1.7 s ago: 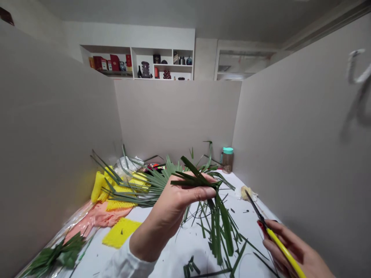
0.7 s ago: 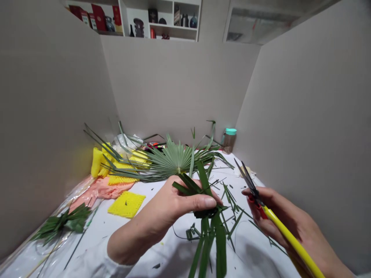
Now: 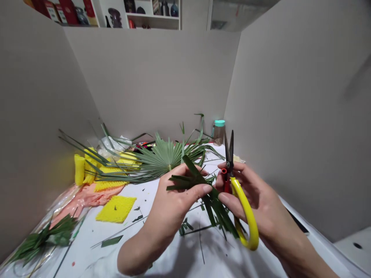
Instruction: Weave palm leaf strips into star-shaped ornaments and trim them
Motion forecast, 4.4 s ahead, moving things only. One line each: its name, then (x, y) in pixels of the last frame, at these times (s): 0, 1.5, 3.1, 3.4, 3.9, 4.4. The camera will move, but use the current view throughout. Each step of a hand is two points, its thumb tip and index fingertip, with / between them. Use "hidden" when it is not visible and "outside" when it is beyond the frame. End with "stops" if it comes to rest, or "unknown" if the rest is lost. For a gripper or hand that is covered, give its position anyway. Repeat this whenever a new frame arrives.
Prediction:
woven palm leaf ornament: (206, 193) (224, 236) (241, 150) (239, 157) (229, 160) (220, 162)
scissors with yellow and red handles: (234, 187) (246, 192) (284, 134) (285, 140) (265, 148) (260, 152)
left hand: (215, 185)/(207, 175) (236, 237)/(220, 201) (182, 163)/(183, 167) (226, 154)/(224, 147) (225, 149)/(226, 140) (218, 153)/(216, 149)
right hand: (215, 191)/(220, 171) (228, 205)/(232, 178) (264, 126)/(266, 127) (267, 129)/(266, 132) (239, 141)/(250, 135) (233, 147)/(240, 137)

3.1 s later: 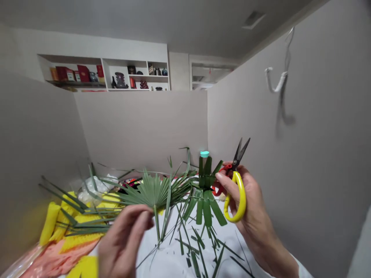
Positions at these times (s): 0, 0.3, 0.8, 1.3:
woven palm leaf ornament: (205, 192) (202, 200) (194, 204) (188, 205)
scissors with yellow and red handles: (234, 176) (233, 183) (221, 190) (216, 195)
left hand: (151, 210)/(153, 215) (191, 197)/(194, 188) (189, 193)/(192, 183) (186, 196)/(186, 191)
right hand: (216, 171)/(224, 169) (215, 175)/(222, 174) (200, 185)/(211, 177) (197, 189)/(202, 180)

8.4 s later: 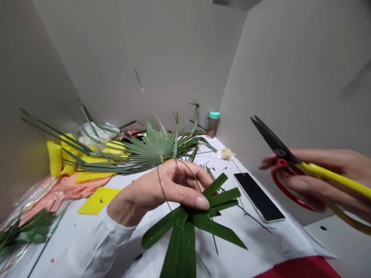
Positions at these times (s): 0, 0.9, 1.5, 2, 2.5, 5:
woven palm leaf ornament: (190, 218) outside outside (209, 204) (226, 233) (229, 198)
scissors with yellow and red handles: (301, 168) (231, 178) (227, 177) (245, 166) (257, 181) (334, 210)
left hand: (213, 210)/(210, 198) outside (229, 245)/(238, 259) (192, 207)/(196, 192) (216, 229)/(204, 195) (198, 173)/(196, 199)
right hand: (272, 182)/(262, 169) (219, 184)/(215, 182) (212, 178)/(208, 175) (232, 157)/(230, 160) (242, 173)/(243, 176) (252, 205)/(282, 177)

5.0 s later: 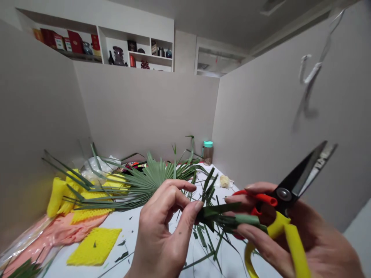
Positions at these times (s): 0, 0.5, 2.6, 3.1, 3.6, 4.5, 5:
woven palm leaf ornament: (217, 216) (223, 227) (213, 211) (218, 217) (223, 219) (230, 217) (232, 217)
scissors with yellow and red handles: (279, 216) (269, 203) hidden (286, 209) (266, 205) (271, 211) (257, 214)
left hand: (194, 197)/(194, 220) (199, 223)/(198, 178) (211, 222)/(203, 208) (218, 231)/(209, 214) (220, 233)/(215, 220) (225, 221)/(218, 212) (229, 225)/(221, 215)
right hand: (236, 222)/(247, 196) (236, 204)/(238, 182) unknown

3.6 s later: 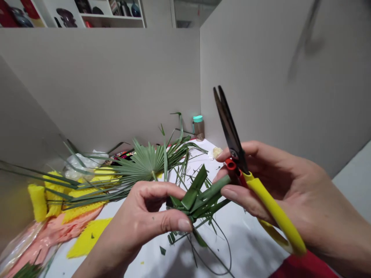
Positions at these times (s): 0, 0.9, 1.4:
woven palm leaf ornament: (197, 202) (204, 198) (206, 199)
scissors with yellow and red handles: (247, 178) (253, 183) (235, 190)
left hand: (195, 218)/(190, 203) (199, 204)/(193, 193) (204, 208)/(197, 196)
right hand: (215, 191)/(220, 164) (217, 196)/(223, 167) (224, 205)/(215, 174)

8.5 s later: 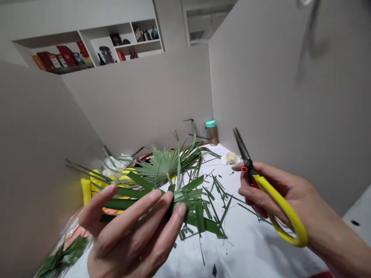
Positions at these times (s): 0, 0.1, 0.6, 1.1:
woven palm leaf ornament: (177, 204) (173, 204) (130, 220) (135, 202)
scissors with yellow and red handles: (256, 181) (243, 180) (210, 181) (191, 218)
left hand: (154, 213)/(184, 212) (153, 210)/(182, 211) (114, 227)/(135, 226) (125, 211)/(140, 209)
right hand: (234, 184)/(236, 176) (225, 187)/(226, 177) (201, 190)/(203, 179) (196, 219)/(186, 211)

